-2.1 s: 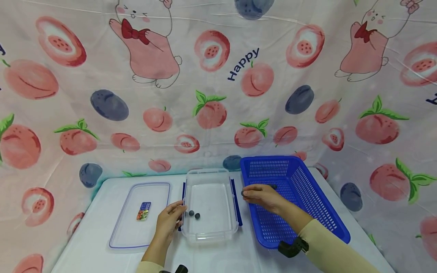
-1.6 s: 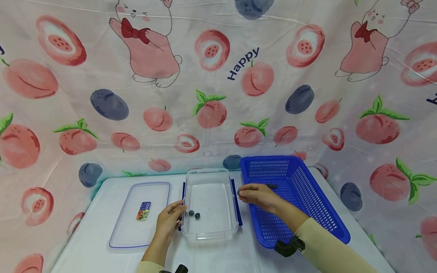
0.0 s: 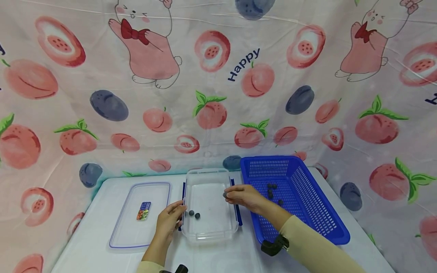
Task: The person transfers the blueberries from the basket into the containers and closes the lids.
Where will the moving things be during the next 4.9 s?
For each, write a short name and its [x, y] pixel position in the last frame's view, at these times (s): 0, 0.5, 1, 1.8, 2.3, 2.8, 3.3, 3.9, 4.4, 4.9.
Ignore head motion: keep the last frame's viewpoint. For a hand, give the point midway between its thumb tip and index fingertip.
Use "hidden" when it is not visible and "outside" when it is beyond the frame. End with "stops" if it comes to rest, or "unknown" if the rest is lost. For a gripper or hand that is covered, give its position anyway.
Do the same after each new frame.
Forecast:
dark blueberry: [225, 195] [219, 198] [216, 198] [210, 198] [206, 201] [204, 203] [205, 205] [205, 205] [203, 208] [193, 200]
right hand: [227, 193] [222, 196] [218, 196] [212, 196] [208, 199] [206, 200] [206, 203] [206, 203] [206, 204] [206, 189]

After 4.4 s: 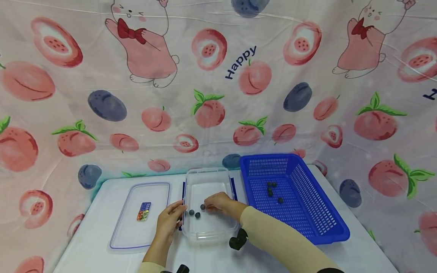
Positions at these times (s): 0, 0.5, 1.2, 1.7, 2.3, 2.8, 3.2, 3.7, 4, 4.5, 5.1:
dark blueberry: [203, 207] [192, 197] stops
right hand: [206, 203] [206, 188] [269, 160] [279, 177] [276, 181] [276, 183] [276, 185] [277, 184] [278, 182] [276, 178] [269, 177]

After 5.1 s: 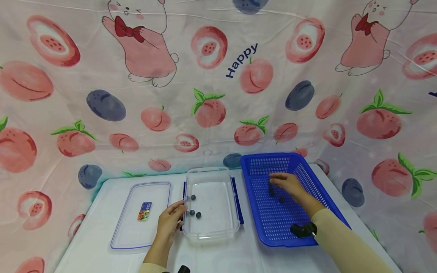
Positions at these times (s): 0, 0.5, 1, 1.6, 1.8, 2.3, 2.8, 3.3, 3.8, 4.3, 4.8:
dark blueberry: [270, 180] [262, 182] [253, 185] [240, 193] [239, 194] [235, 195] [229, 196] [224, 198] [221, 198] [216, 199] [212, 197]
right hand: [271, 177] [262, 180] [253, 184] [241, 192] [240, 193] [235, 195] [229, 196] [224, 199] [221, 198] [216, 199] [213, 198]

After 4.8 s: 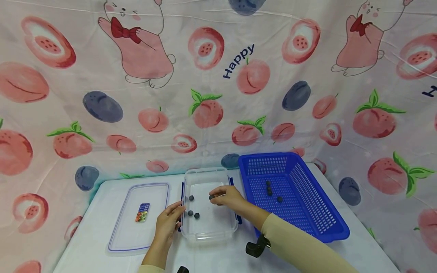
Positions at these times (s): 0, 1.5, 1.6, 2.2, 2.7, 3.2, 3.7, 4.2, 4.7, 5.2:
dark blueberry: [211, 197] [205, 199] [205, 199] [204, 203] [203, 205] [196, 210] stops
right hand: [211, 198] [205, 199] [205, 199] [205, 204] [204, 205] [206, 190] [250, 160] [273, 173] [270, 179] [269, 178]

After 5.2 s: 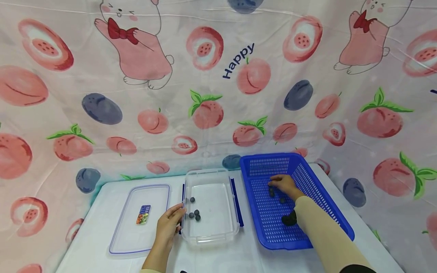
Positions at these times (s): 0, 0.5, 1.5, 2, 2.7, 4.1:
dark blueberry: [270, 184] [270, 184] [272, 184] [276, 183] [266, 184] [250, 196]
right hand: [271, 181] [271, 182] [272, 183] [276, 181] [266, 181] [250, 194]

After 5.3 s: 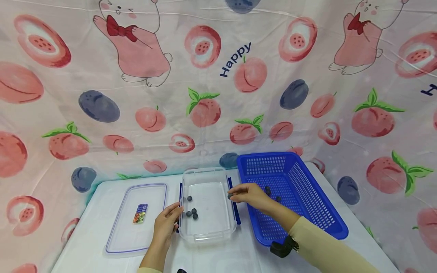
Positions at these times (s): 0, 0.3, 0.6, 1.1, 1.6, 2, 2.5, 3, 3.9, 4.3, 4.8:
dark blueberry: [229, 196] [224, 196] [220, 197] [216, 199] [213, 198] [210, 196] [208, 195] [206, 196] [201, 198] [201, 198] [203, 202]
right hand: [230, 195] [225, 196] [221, 196] [218, 198] [215, 197] [211, 195] [209, 195] [207, 195] [201, 198] [202, 199] [203, 204]

